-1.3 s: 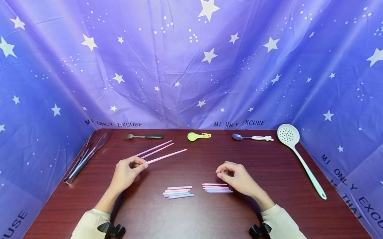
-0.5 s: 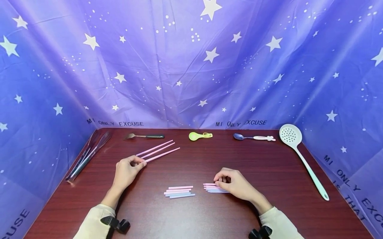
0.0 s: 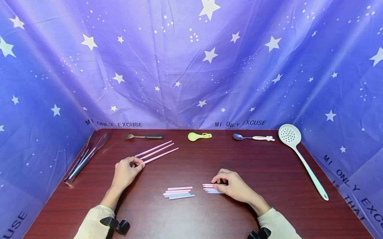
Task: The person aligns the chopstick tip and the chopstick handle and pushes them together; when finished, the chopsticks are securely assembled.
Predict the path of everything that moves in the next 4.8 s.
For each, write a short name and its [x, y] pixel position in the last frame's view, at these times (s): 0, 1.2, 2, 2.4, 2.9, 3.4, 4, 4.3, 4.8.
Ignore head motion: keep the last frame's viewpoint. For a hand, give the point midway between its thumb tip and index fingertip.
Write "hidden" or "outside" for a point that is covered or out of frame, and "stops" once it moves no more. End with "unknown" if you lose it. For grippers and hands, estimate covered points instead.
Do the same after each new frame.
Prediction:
pink chopstick handle: [180, 188] [180, 188] [180, 188] [180, 188] [179, 188] [178, 185] [176, 176] [178, 167] [184, 161]
pink chopstick tip: [215, 185] [217, 185] [217, 184] [217, 184] [216, 185] [217, 184] [218, 178] [218, 170] [215, 163]
left hand: [145, 165] [144, 162] [182, 185] [183, 189] [183, 190] [182, 187] [179, 176] [180, 169] [186, 163]
right hand: [216, 187] [217, 187] [216, 187] [216, 187] [216, 187] [217, 187] [218, 180] [218, 172] [215, 164]

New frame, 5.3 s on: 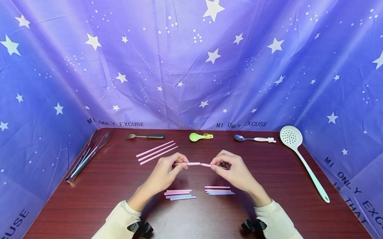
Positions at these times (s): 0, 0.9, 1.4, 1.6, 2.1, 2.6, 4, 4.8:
pink chopstick handle: [187, 164] [188, 165] [188, 164] [188, 165] [189, 165] [189, 165] [188, 167] [166, 167]
pink chopstick tip: [214, 167] [214, 166] [213, 167] [213, 167] [214, 166] [215, 165] [215, 167] [191, 162]
left hand: [190, 165] [192, 167] [193, 167] [194, 167] [194, 168] [195, 168] [185, 170] [158, 171]

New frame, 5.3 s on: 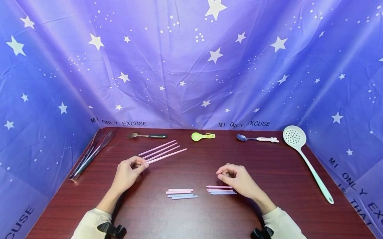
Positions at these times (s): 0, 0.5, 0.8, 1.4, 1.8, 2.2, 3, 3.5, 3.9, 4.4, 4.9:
pink chopstick handle: [181, 189] [181, 189] [181, 189] [181, 189] [181, 189] [181, 189] [181, 189] [180, 191] [180, 190] [180, 185] [187, 171]
pink chopstick tip: [219, 187] [219, 187] [219, 187] [218, 186] [218, 187] [219, 188] [219, 188] [219, 188] [220, 189] [220, 185] [222, 173]
left hand: [149, 165] [149, 167] [149, 167] [149, 167] [149, 167] [150, 167] [180, 191] [180, 193] [180, 192] [180, 186] [187, 173]
right hand: [221, 177] [220, 184] [219, 187] [219, 189] [219, 189] [219, 190] [218, 190] [219, 191] [219, 191] [220, 187] [222, 174]

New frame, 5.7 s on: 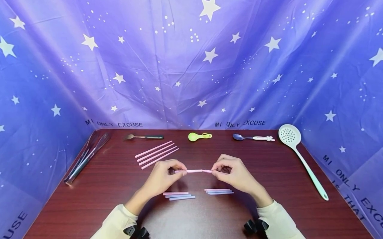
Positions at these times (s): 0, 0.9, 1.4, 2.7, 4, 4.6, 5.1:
left hand: [189, 173] [188, 171] [188, 172] [191, 175] [194, 176] stops
right hand: [215, 174] [214, 174] [214, 174] [210, 175] stops

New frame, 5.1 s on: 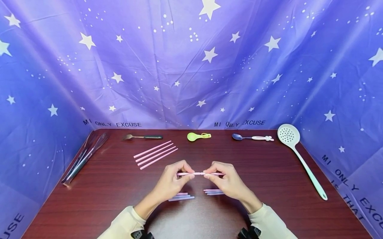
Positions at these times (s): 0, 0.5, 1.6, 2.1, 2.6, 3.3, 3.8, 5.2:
pink chopstick handle: [189, 173] [190, 175] [179, 175] [162, 169] [154, 167] stops
pink chopstick tip: [212, 174] [212, 175] [207, 173] [186, 163] [174, 159] [171, 157] stops
left hand: [196, 177] [196, 178] [175, 179] [158, 173] [151, 172] [148, 172] [164, 176] [183, 196]
right hand: [207, 177] [206, 178] [210, 175] [215, 173] [217, 184] [214, 192] stops

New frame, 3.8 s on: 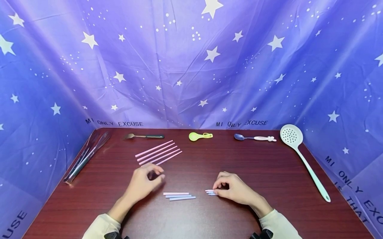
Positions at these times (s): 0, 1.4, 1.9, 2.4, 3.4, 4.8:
pink chopstick handle: [176, 193] [176, 194] [175, 191] [179, 180] [185, 175] [187, 174]
pink chopstick tip: [217, 191] [218, 191] [218, 189] [218, 180] [211, 176] [211, 174]
left hand: [165, 176] [184, 196] [183, 192] [186, 182] [193, 177] [195, 176]
right hand: [216, 193] [216, 193] [216, 192] [215, 182] [211, 178] [207, 177]

